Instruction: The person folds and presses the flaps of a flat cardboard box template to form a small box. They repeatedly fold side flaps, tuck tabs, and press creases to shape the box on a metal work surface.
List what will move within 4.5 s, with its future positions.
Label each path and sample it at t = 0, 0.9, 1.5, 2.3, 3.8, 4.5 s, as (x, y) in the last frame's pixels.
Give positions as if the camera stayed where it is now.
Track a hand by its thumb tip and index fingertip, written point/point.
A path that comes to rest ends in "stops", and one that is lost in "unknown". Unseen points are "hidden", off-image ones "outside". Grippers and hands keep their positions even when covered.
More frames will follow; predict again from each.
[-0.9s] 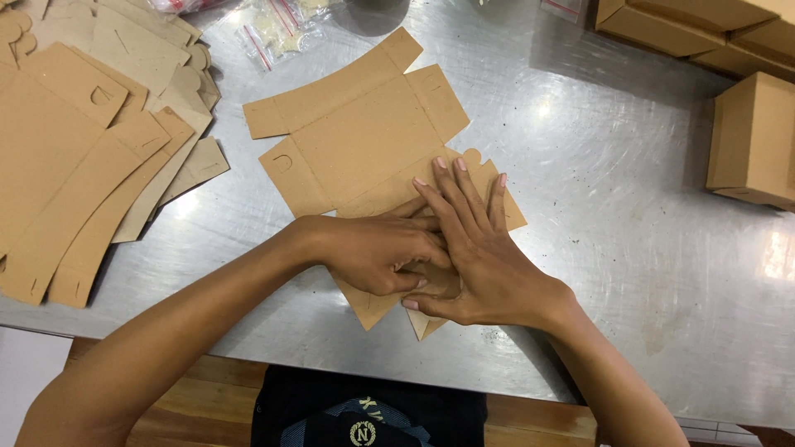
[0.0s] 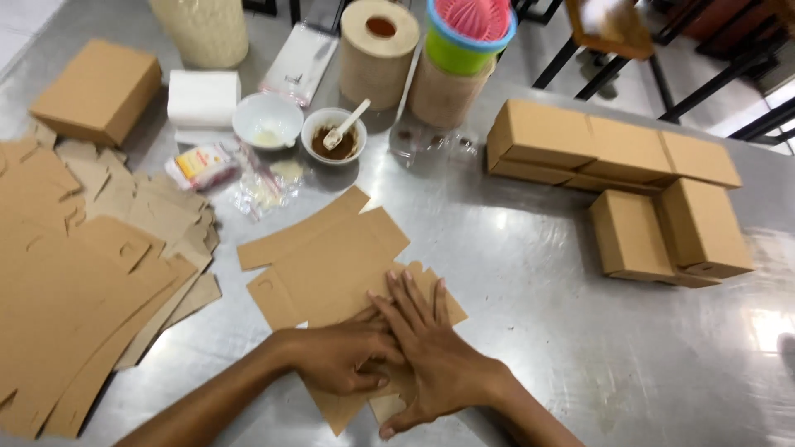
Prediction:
flat cardboard box template: (348, 298) (348, 298) (354, 286) (309, 298) (351, 309) (316, 324)
left hand: (387, 387)/(406, 382) (375, 405)/(394, 382) (369, 362)/(389, 354) (443, 211)/(463, 194) (384, 346)/(358, 262) (377, 354)/(366, 259)
right hand: (382, 441)/(371, 292) (420, 369)/(404, 334) (486, 362)/(460, 340) (466, 328)/(483, 361) (450, 303)/(445, 282) (340, 344)/(331, 308)

